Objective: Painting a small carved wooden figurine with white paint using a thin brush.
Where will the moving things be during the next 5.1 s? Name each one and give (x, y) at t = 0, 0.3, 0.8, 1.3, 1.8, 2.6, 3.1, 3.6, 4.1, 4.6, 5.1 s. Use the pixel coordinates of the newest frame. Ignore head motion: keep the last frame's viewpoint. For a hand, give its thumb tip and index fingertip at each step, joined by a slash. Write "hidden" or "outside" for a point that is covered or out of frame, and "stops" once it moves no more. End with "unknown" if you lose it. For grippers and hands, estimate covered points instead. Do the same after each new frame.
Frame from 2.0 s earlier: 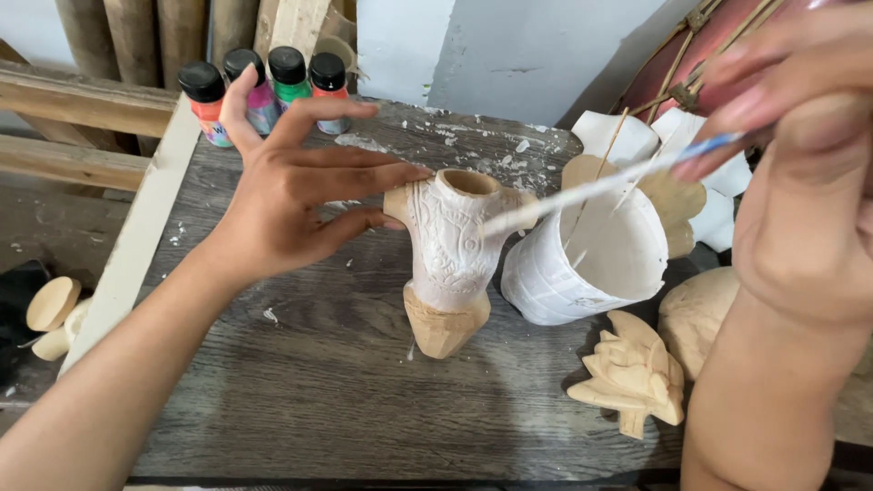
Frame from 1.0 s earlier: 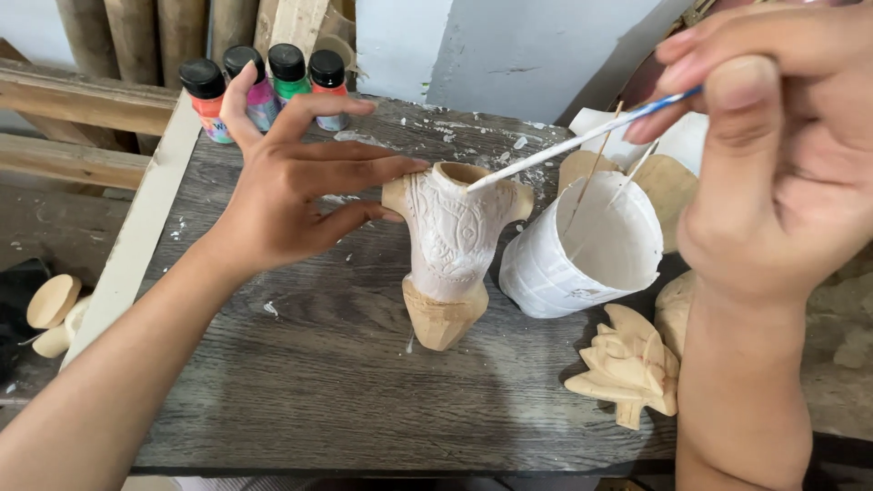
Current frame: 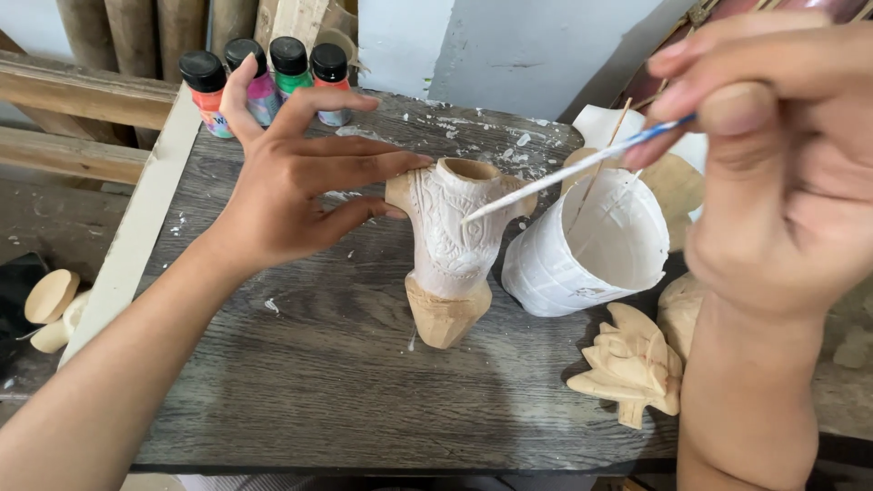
thin blue and white paintbrush: (587, 165) (581, 164) (559, 204) (590, 163) (568, 169) (591, 157) (561, 168) (555, 191) (597, 164) (629, 167) (642, 131)
left hand: (405, 196)/(423, 164) (405, 196)/(424, 163) (405, 198)/(423, 165) (404, 196)/(422, 165) (402, 191)/(425, 165) (418, 213)/(426, 163) (419, 217)/(427, 161) (414, 205)/(423, 159) (405, 196)/(432, 168) (404, 204)/(423, 167) (402, 206)/(420, 173)
right hand: (728, 96)/(679, 100) (736, 91)/(680, 96) (679, 134)/(633, 143) (768, 95)/(690, 103) (698, 95)/(648, 115) (766, 83)/(694, 94) (724, 130)/(657, 122) (721, 150)/(642, 148) (759, 80)/(697, 85) (813, 72)/(727, 88) (834, 27)/(754, 59)

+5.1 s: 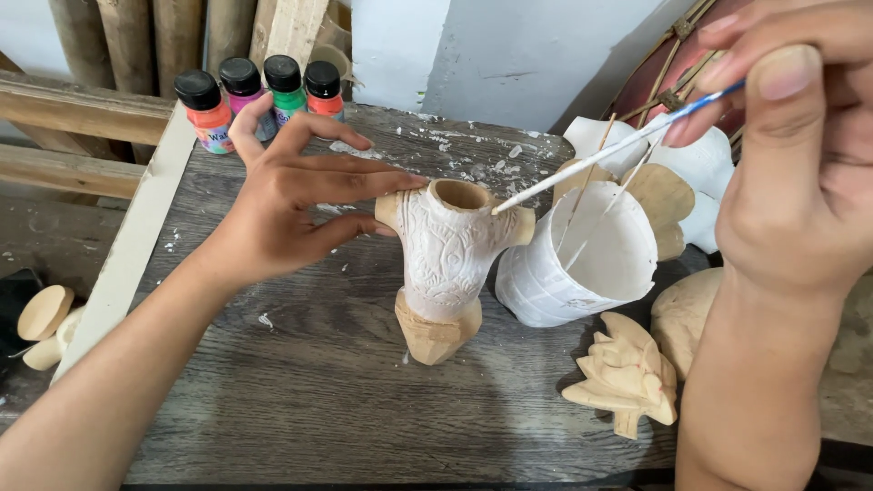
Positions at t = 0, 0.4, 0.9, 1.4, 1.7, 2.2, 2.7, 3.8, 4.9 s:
thin blue and white paintbrush: (625, 145) (612, 161) (610, 169) (612, 159) (606, 164) (604, 179) (601, 169) (560, 224) (536, 199)
right hand: (801, 46)/(730, 75) (771, 73)/(704, 90) (775, 88)/(700, 97) (781, 74)/(705, 91) (800, 101)/(716, 107) (783, 99)/(696, 111) (763, 87)/(692, 98) (675, 157)/(633, 156) (624, 134)/(598, 155)

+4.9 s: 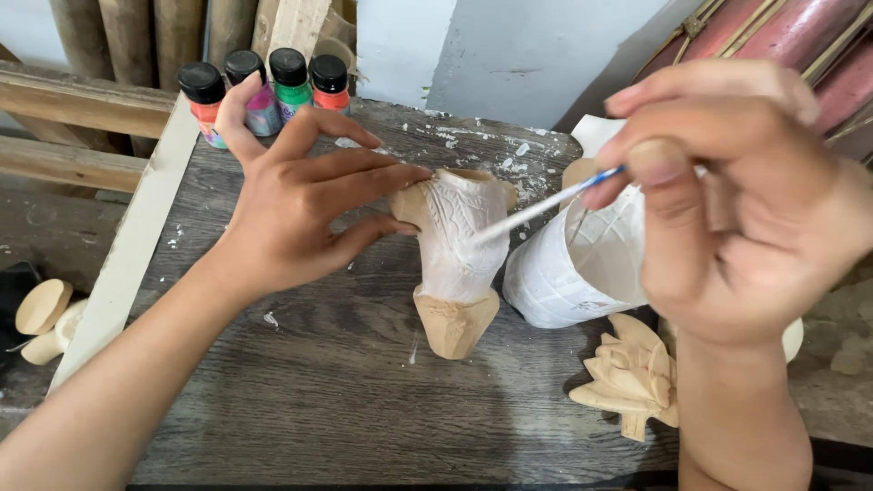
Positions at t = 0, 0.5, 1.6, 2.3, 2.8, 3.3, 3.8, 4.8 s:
thin blue and white paintbrush: (557, 200) (550, 206) (572, 166) (549, 174) (537, 211) (548, 171) (538, 178) (563, 188)
right hand: (654, 135)/(622, 157) (666, 148)/(630, 160) (724, 128)/(681, 124) (675, 166)/(643, 151) (653, 172)/(594, 183) (687, 145)/(650, 145) (671, 148)/(632, 142) (713, 133)/(671, 143)

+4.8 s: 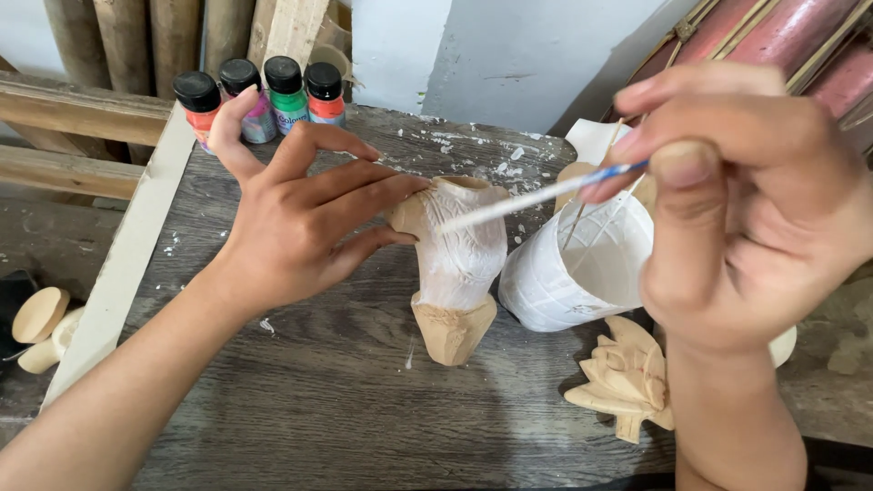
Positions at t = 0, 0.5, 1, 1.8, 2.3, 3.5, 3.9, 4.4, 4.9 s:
thin blue and white paintbrush: (551, 192) (540, 208) (520, 247) (531, 255) (548, 250) (595, 315) (596, 296) (612, 283) (613, 288)
left hand: (409, 223)/(413, 176) (413, 223)/(414, 175) (412, 226)/(412, 173) (401, 215)/(408, 173) (404, 215)/(413, 175) (388, 237)/(407, 187) (387, 239)/(407, 192) (391, 241)/(412, 195) (393, 243)/(414, 197)
right hand: (691, 138)/(655, 148) (644, 169)/(613, 172) (596, 172)/(566, 223) (621, 195)/(582, 232) (655, 205)/(611, 225) (743, 353)/(711, 340) (753, 355)/(725, 338) (768, 357)/(745, 334) (769, 363)/(743, 340)

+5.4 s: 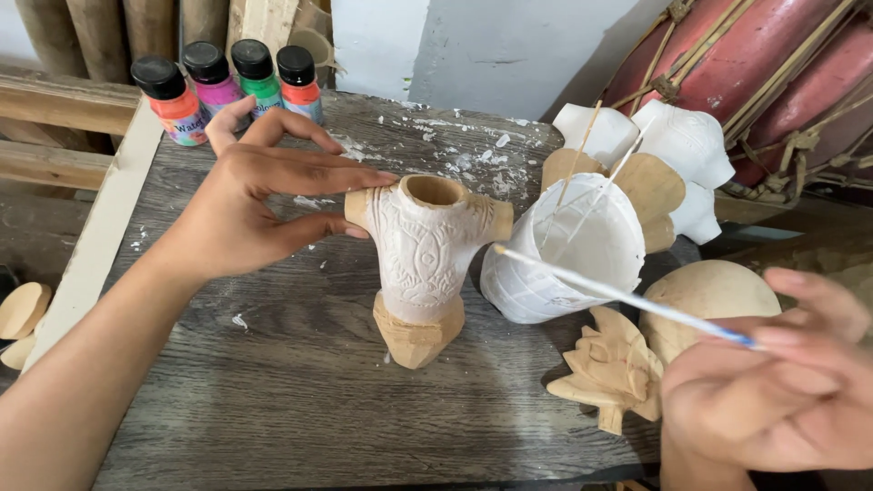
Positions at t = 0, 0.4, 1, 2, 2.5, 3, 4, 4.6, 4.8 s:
thin blue and white paintbrush: (630, 299) (708, 226) (567, 242) (566, 263) (650, 213) (701, 174) (706, 171) (590, 207) (563, 237)
right hand: (824, 372)/(776, 342) outside/(800, 191) (586, 221)/(584, 230) (587, 253)/(578, 255) (706, 166)/(676, 172) (816, 108)/(760, 132) outside/(813, 125) (697, 151)/(661, 160) (664, 185)/(632, 187)

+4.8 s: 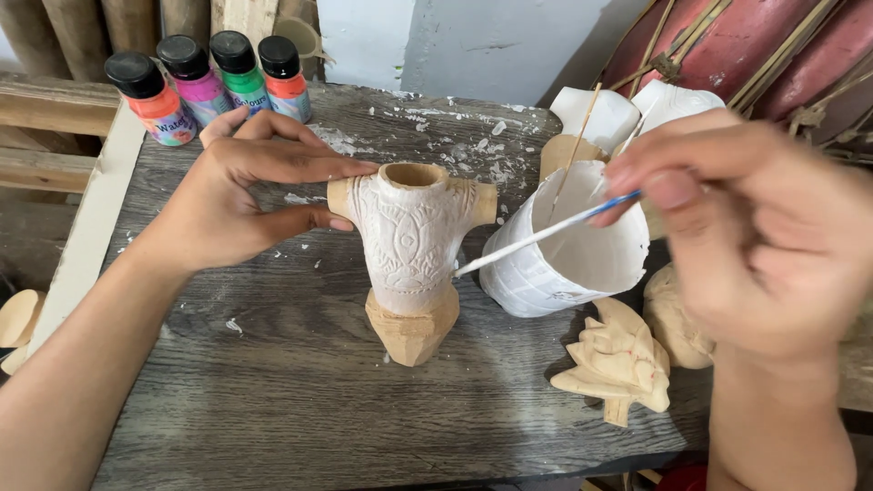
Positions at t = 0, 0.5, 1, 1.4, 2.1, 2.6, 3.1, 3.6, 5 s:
thin blue and white paintbrush: (562, 226) (557, 225) (571, 221) (574, 223) (581, 203) (620, 187) (593, 195) (638, 167) (593, 189)
right hand: (668, 168)/(633, 171) (658, 179)/(631, 178) (715, 179)/(657, 180) (706, 188)/(654, 180) (727, 168)/(668, 160) (804, 153)/(722, 149) (757, 148)/(692, 142) (834, 162)/(751, 156) (779, 130)/(714, 134)

